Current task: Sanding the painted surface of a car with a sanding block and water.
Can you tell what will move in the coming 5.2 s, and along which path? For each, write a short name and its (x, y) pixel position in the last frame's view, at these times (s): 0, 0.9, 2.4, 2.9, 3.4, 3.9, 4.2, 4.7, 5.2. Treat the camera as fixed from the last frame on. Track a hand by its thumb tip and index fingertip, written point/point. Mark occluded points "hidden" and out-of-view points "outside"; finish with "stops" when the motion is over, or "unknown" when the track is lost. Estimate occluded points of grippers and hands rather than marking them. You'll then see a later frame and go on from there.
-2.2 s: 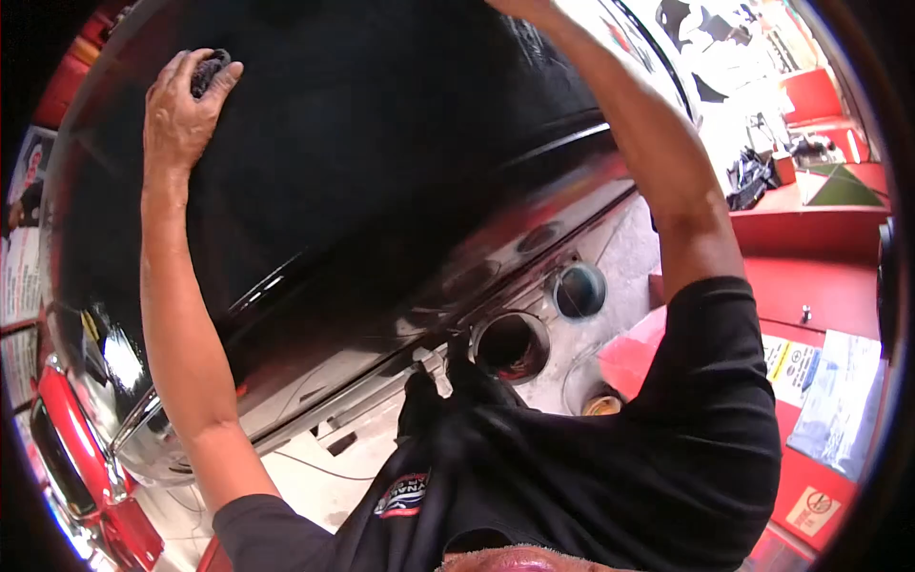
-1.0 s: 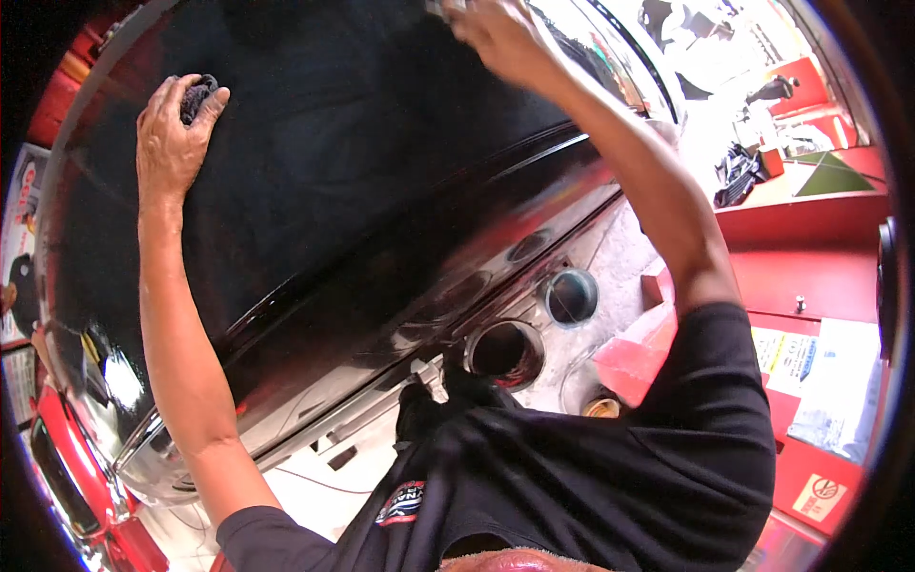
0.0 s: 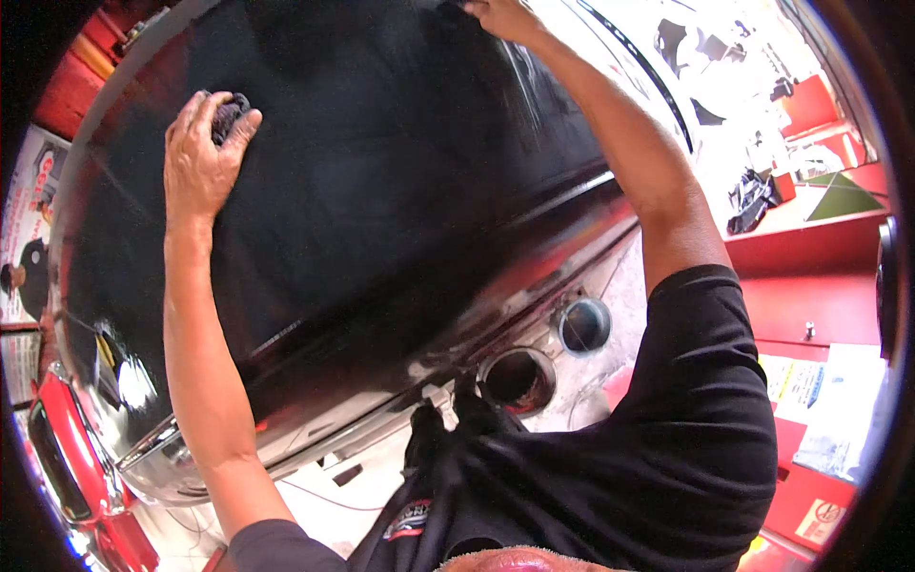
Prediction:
dark crumpled rag: (227, 117) (203, 147) (222, 126) (225, 124) (225, 122) (221, 120) (244, 102) stops
sanding block wrapped in sandpaper: (466, 7) (444, 67) (434, 73) (440, 121) (446, 128) (460, 164) (473, 126) (491, 77) (505, 41)
left hand: (256, 113)/(223, 94) (232, 142)/(199, 125) (227, 124)/(205, 117) (246, 118)/(206, 107) (246, 113)/(207, 103) (244, 112)/(206, 101) (267, 96)/(229, 83) (269, 96)/(230, 83) (262, 91)/(224, 79)
right hand: (460, 13)/(464, 1) (461, 88)/(442, 65) (451, 91)/(435, 67) (463, 136)/(440, 110) (469, 145)/(448, 120) (474, 177)/(450, 147) (442, 27)/(433, 18) (430, 9)/(418, 1) (504, 46)/(496, 31)

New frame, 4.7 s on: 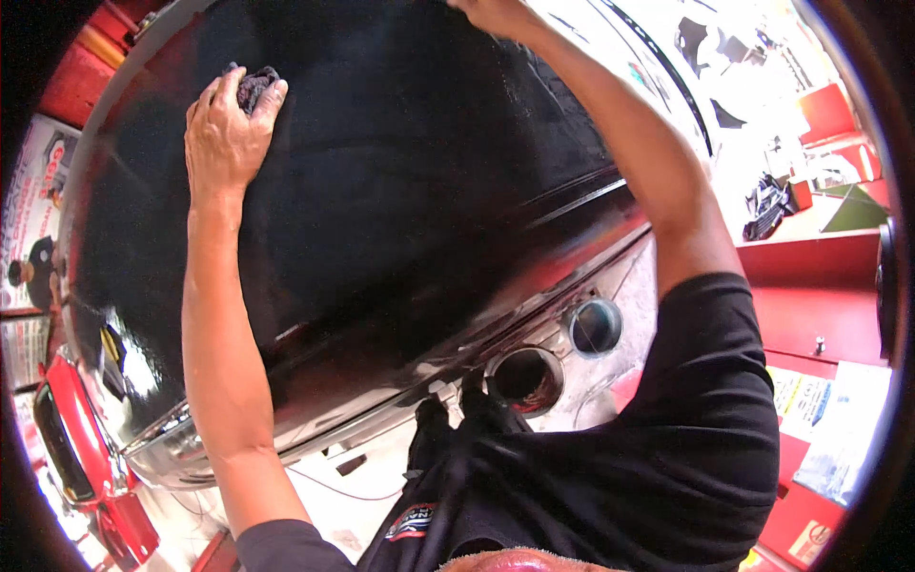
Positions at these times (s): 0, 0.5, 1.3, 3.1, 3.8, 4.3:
dark crumpled rag: (254, 89) (249, 85) (228, 111) (219, 122) (235, 111) (228, 102)
sanding block wrapped in sandpaper: (513, 69) (529, 33) (463, 165) (401, 49) (416, 43) (390, 75)
left hand: (279, 81)/(240, 68) (273, 77)/(235, 63) (246, 103)/(215, 89) (249, 101)/(214, 91) (255, 101)/(217, 89) (237, 85)/(211, 68)
right hand: outside (529, 38)/(520, 22) (478, 192)/(463, 155) (437, 57)/(426, 42) (428, 41)/(414, 24) (423, 85)/(405, 68)

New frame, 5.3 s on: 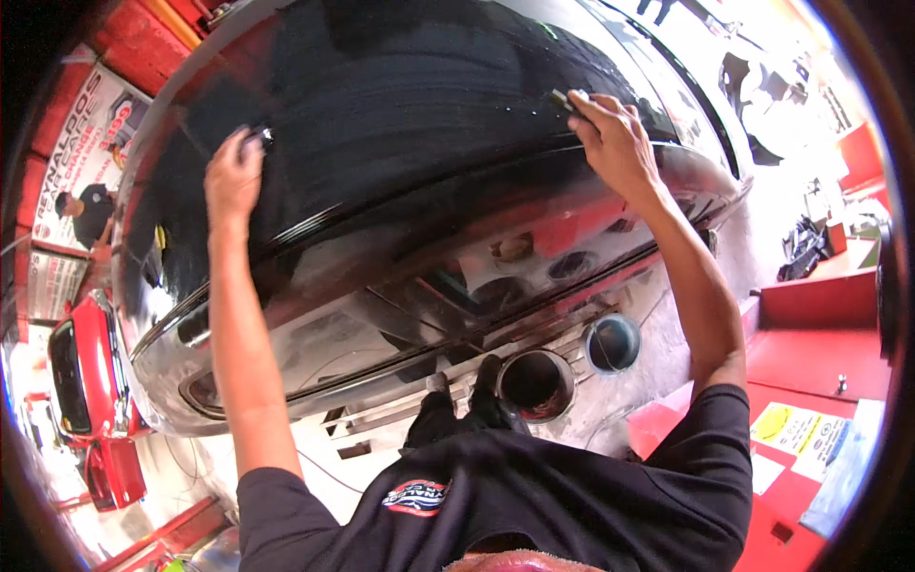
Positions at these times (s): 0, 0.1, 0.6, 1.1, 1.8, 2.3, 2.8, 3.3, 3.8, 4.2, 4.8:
dark crumpled rag: (257, 140) (207, 178) (215, 171) (227, 163) (217, 168) (225, 161) (239, 149) (223, 169) (219, 173) (218, 177) (229, 166)
sanding block wrapped in sandpaper: (566, 106) (563, 94) (340, 119) (261, 129) (451, 92) (490, 55) (526, 44) (497, 46) (475, 44) (452, 24) (513, 20)
left hand: (252, 142)/(244, 131) (217, 168)/(208, 159) (214, 172)/(204, 163) (234, 156)/(211, 147) (223, 164)/(207, 154) (228, 159)/(209, 148) (234, 156)/(214, 147) (229, 164)/(210, 153) (226, 162)/(208, 152) (233, 158)/(213, 147) (238, 157)/(220, 145)
right hand: (572, 121)/(570, 95) (566, 108)/(570, 88) (370, 132)/(363, 113) (286, 134)/(287, 122) (465, 110)/(458, 89) (494, 72)/(489, 57) (512, 66)/(510, 56) (499, 65)/(501, 54) (489, 60)/(485, 48) (480, 29)/(474, 18) (525, 31)/(522, 20)

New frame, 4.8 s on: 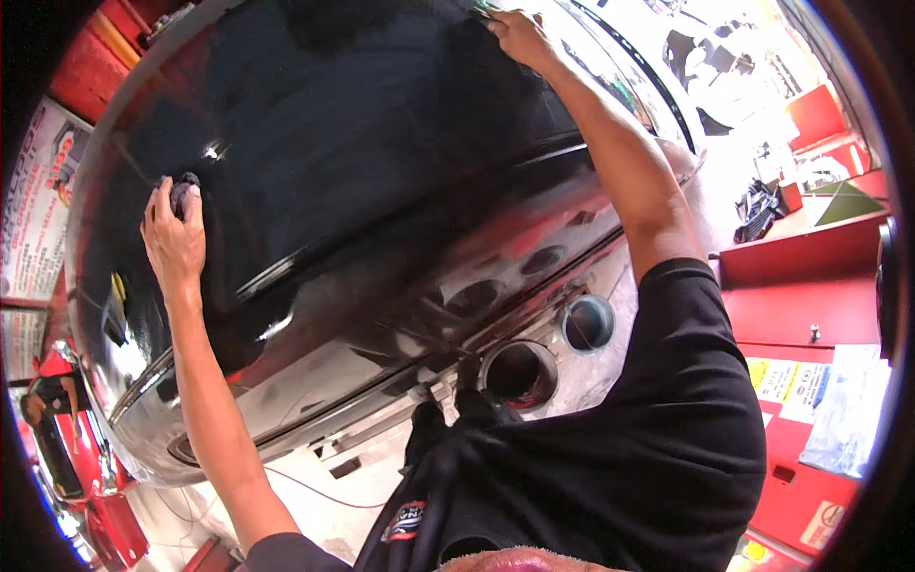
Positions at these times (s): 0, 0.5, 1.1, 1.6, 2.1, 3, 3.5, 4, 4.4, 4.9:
dark crumpled rag: (183, 194) (196, 178) (189, 176) (203, 164) (201, 164) (203, 171) (220, 146) (169, 207) (178, 177) (567, 102)
sanding block wrapped in sandpaper: (485, 14) (486, 8) (477, 3) (525, 16) (535, 29) (534, 36) (588, 38) (500, 25) (469, 90) (631, 180)
left hand: (192, 183)/(169, 172) (192, 187)/(168, 177) (217, 173)/(175, 164) (229, 162)/(195, 159) (225, 161)/(193, 156) (226, 164)/(187, 158) (221, 170)/(181, 164) (193, 194)/(157, 180) (194, 167)/(169, 164) (579, 103)/(559, 84)
right hand: (498, 25)/(493, 14) (470, 24)/(464, 15) (487, 8)/outside (538, 22)/(538, 14) (548, 36)/(549, 27) (550, 41)/(549, 31) (563, 56)/(549, 43) (506, 41)/(499, 28) (485, 98)/(474, 76) (627, 196)/(631, 167)

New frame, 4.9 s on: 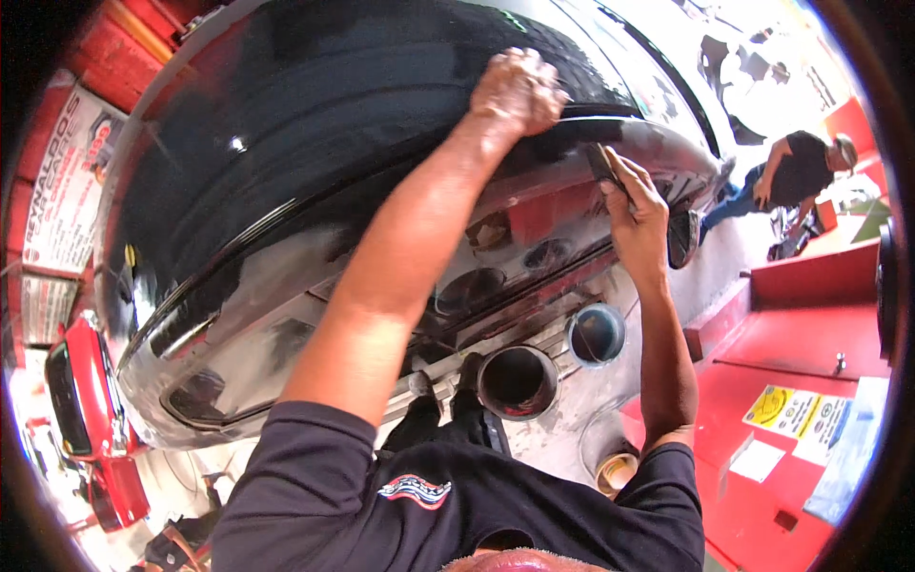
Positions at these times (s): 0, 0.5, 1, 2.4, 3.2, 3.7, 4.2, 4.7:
dark crumpled rag: (543, 89) (246, 123) hidden (168, 215) (270, 108) (275, 105) (272, 107) (281, 99)
sanding block wrapped in sandpaper: (603, 166) (539, 126) (500, 136) (505, 54) (346, 102) (468, 74) (501, 74) (528, 81)
left hand: (554, 89)/(536, 72) (255, 121)/(241, 112) (254, 75)/(241, 77) (177, 210)/(163, 199) (279, 107)/(265, 88) (284, 103)/(269, 85) stops
right hand: (599, 184)/(602, 150) (539, 144)/(534, 109) (504, 152)/(491, 113) (500, 68)/(499, 55) (386, 104)/(383, 92) (494, 90)/(492, 70) (522, 82)/(521, 71) (536, 86)/(534, 64)

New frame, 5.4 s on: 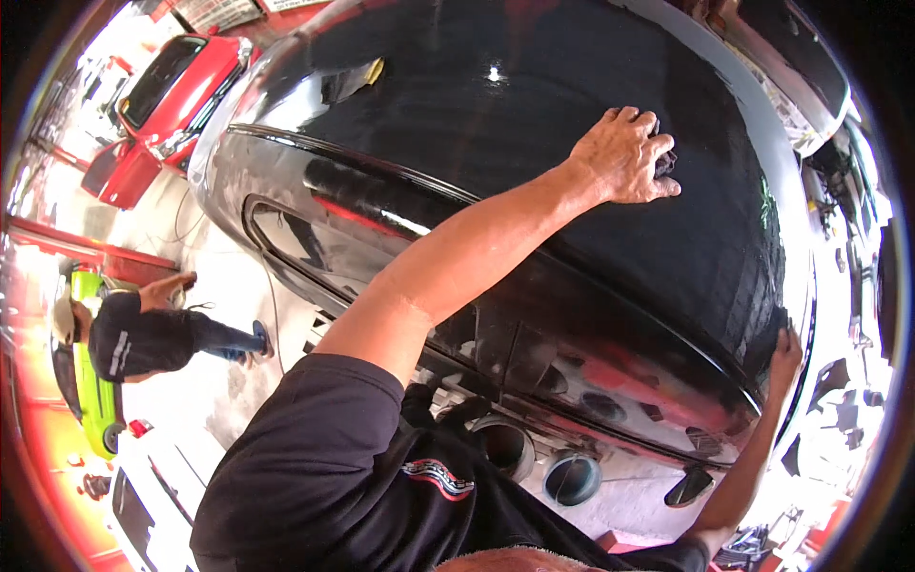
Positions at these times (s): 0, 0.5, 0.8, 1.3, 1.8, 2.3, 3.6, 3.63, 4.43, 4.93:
dark crumpled rag: (662, 157) (684, 168) (661, 152) (665, 155) (655, 149) (642, 137) (679, 162) (676, 161) (657, 146) (645, 137)
sanding block wrapped in sandpaper: (782, 322) (788, 320) (746, 330) (754, 330) (746, 313) (748, 292) (801, 303) (799, 295) (756, 317) (757, 260)
left hand: (680, 197)/(668, 140) (688, 190)/(687, 145) (675, 179)/(672, 135) (675, 179)/(672, 135) (671, 174)/(668, 131) (656, 165)/(654, 124) (687, 182)/(687, 144) (686, 183)/(687, 145) unknown
right hand: (783, 335)/(789, 328) (777, 320)/(785, 308) (746, 343)/(757, 326) (751, 339)/(760, 322) (749, 331)/(760, 313) (746, 308)/(752, 292) (790, 306)/(795, 295) (791, 300)/(796, 292) (759, 328)/(767, 310) (755, 287)/(762, 272)

